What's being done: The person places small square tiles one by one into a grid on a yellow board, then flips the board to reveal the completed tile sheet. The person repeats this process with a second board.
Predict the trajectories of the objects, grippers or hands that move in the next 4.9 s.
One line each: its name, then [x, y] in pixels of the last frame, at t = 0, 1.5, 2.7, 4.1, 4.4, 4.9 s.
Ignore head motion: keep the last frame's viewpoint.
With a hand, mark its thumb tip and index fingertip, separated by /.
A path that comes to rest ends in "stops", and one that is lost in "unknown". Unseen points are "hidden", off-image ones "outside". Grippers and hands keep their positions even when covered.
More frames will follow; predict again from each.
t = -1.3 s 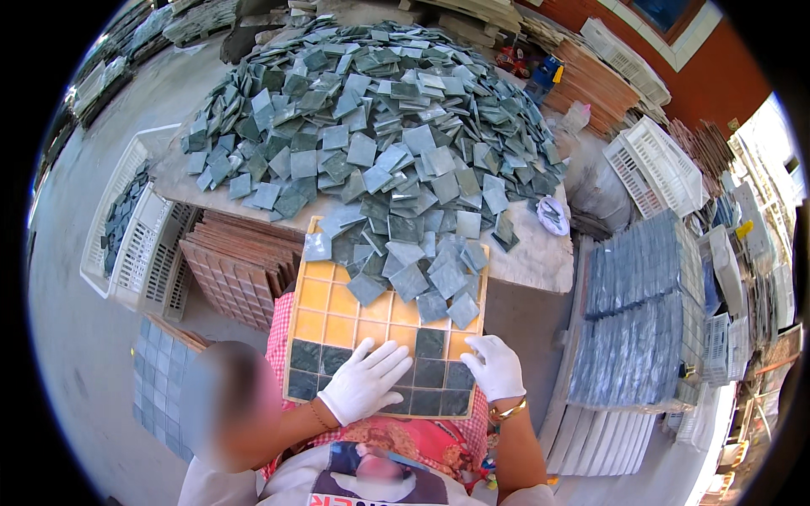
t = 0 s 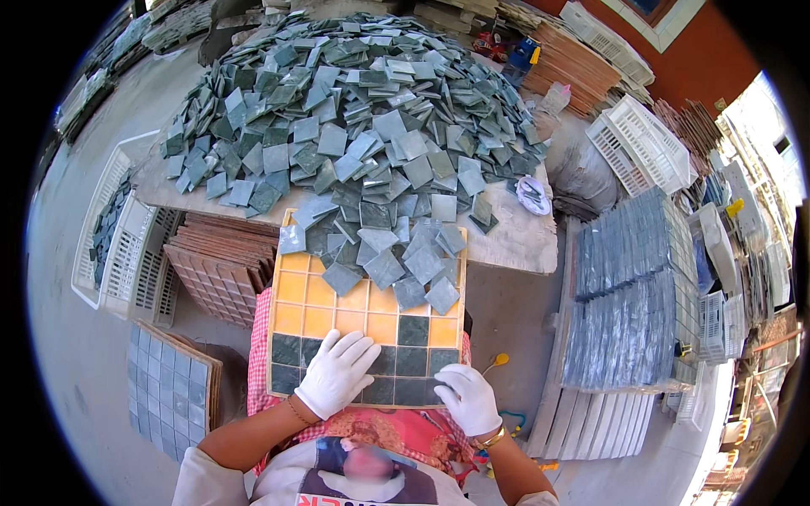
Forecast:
dark green square tile: [439, 391] [272, 329] hidden hidden hidden hidden
left hand: [369, 379]/[379, 350] [258, 323]/[265, 320] [250, 319]/[260, 311] [368, 355]/[373, 346] [367, 355]/[364, 335] [382, 373]/[386, 348]
right hand: [437, 388]/[439, 375] [418, 386]/[418, 365] [420, 385]/[416, 370] [394, 365]/[397, 349] [397, 355]/[400, 344] [401, 359]/[399, 344]

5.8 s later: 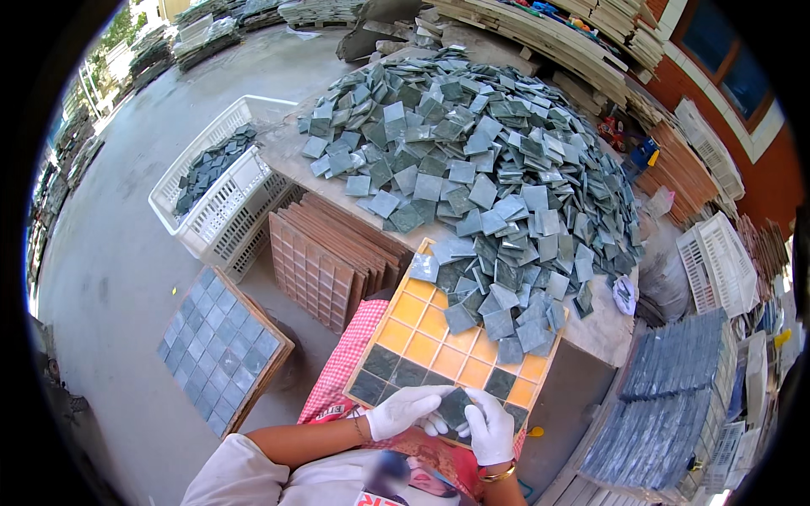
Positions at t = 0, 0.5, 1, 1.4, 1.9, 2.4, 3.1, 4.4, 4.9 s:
dark green square tile: [454, 407] [465, 396] [342, 279] hidden hidden hidden hidden hidden hidden
gray-green square tile: [510, 349] [510, 349] [510, 349] [509, 346] [474, 380] [469, 390] [460, 398] stops
gray-green square tile: [461, 318] [461, 318] [461, 318] [461, 318] [436, 328] [412, 338] [453, 365] hidden [441, 354]
gray-green square tile: [499, 325] [499, 325] [499, 325] [499, 325] hidden hidden hidden [469, 369] [483, 372]
left hand: [436, 396]/[452, 390] [416, 375]/[452, 386] [333, 278]/[334, 284] [334, 235]/[340, 226] [455, 333]/[465, 296] [403, 356]/[419, 322] [441, 371]/[459, 357] [442, 393]/[461, 358] [450, 424]/[472, 387]
right hand: [468, 407]/[467, 388] [474, 411]/[484, 388] [469, 413]/[478, 388] [495, 356]/[516, 338] [487, 382]/[488, 366] [475, 392]/[474, 382] [471, 399]/[481, 380] [464, 377]/[470, 360] [513, 355]/[536, 344]

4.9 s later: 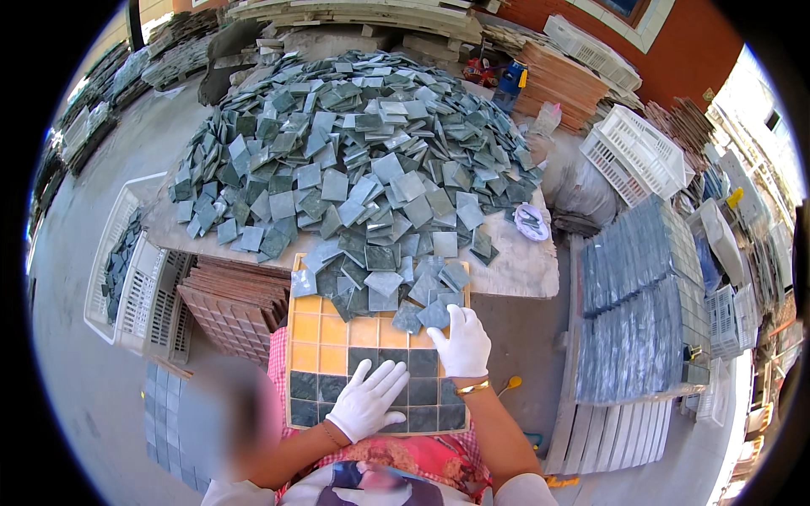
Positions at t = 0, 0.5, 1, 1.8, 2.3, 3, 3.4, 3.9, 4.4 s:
gray-green square tile: [435, 315] [449, 360] [449, 365] [452, 366] [452, 366] [452, 366] [452, 366] [452, 366] hidden
gray-green square tile: [408, 318] [408, 318] [408, 318] [415, 323] [422, 338] [430, 332] [419, 333] [422, 337] hidden
gray-green square tile: hidden [448, 307] [448, 307] [445, 310] [453, 336] stops
gray-green square tile: hidden hidden hidden hidden [440, 310] [443, 306] [448, 312] [470, 326] [401, 342]
left hand: [402, 420]/[405, 377] [391, 390]/[385, 343] [396, 412]/[384, 364] [403, 336]/[413, 310] [410, 359]/[419, 330] [419, 346]/[422, 332] [415, 335]/[416, 319] [415, 350]/[424, 325] [352, 373]/[352, 354]
right hand: [432, 331]/[451, 311] [455, 370]/[459, 364] [454, 373]/[453, 357] [461, 312]/[460, 298] [456, 331]/[453, 320] [446, 341]/[455, 305] [450, 318]/[456, 299] [459, 328]/[468, 321] [401, 360]/[405, 350]

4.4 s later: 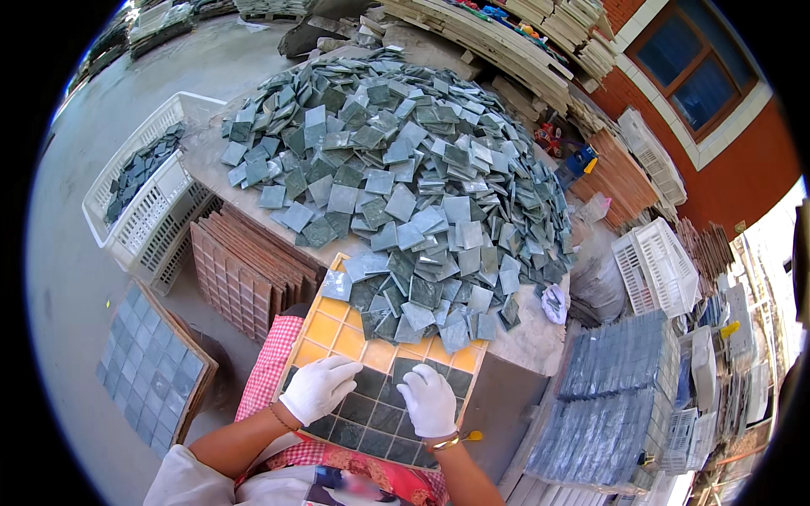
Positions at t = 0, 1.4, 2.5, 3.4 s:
gray-green square tile: [406, 371] [384, 353] hidden hidden
gray-green square tile: hidden [414, 331] [409, 355] [350, 375]
left hand: [353, 385]/[359, 367] [148, 170]/[155, 164] [315, 375]/[328, 345] [310, 367]/[316, 354]
right hand: [400, 386]/[408, 379] [415, 322]/[434, 299] [400, 366]/[419, 346] [348, 381]/[355, 364]

